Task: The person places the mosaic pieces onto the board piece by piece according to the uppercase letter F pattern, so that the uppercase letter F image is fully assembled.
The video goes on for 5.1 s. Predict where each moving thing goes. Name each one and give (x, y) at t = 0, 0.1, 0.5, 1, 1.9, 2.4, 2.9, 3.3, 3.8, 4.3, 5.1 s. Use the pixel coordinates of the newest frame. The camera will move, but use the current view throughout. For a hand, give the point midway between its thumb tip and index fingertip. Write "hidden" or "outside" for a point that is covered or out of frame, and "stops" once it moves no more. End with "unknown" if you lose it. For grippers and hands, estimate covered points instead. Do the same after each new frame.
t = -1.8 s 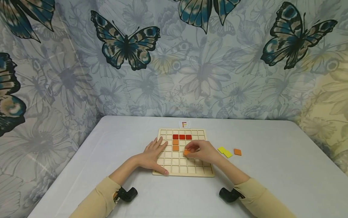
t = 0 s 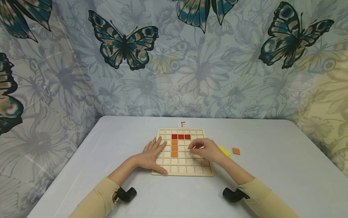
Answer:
orange square tile: (236, 151) (236, 151) hidden hidden (234, 150) (226, 149) (214, 149) (204, 152) (196, 154) (186, 158) (174, 161)
right hand: (195, 151) (199, 150) (215, 147) (235, 149) (238, 151) (231, 150) (219, 150) (209, 152) (201, 155) (190, 159) (179, 163)

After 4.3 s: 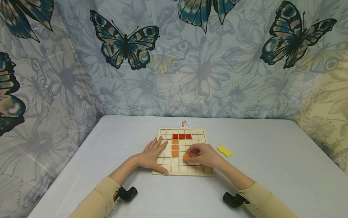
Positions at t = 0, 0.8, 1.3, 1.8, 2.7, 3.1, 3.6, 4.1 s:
orange square tile: (186, 157) (175, 160) stops
yellow square tile: (221, 149) (221, 149) (221, 149) (221, 149) (221, 148) (218, 148) (216, 148) (207, 147)
right hand: (191, 159) (180, 162) (182, 161) (201, 154) (224, 150) (222, 149) (222, 149) (212, 148)

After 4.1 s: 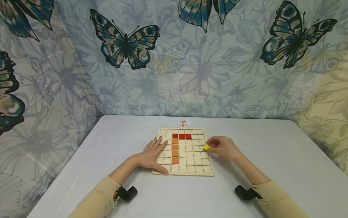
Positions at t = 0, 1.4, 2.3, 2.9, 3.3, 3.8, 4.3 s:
yellow square tile: (207, 147) (182, 147) stops
yellow square tile: (227, 154) (227, 154) (226, 153) (226, 152) (219, 151) (211, 147) (197, 147)
right hand: (212, 148) (187, 148) (206, 145) (229, 154) (224, 152) (216, 147) (202, 147)

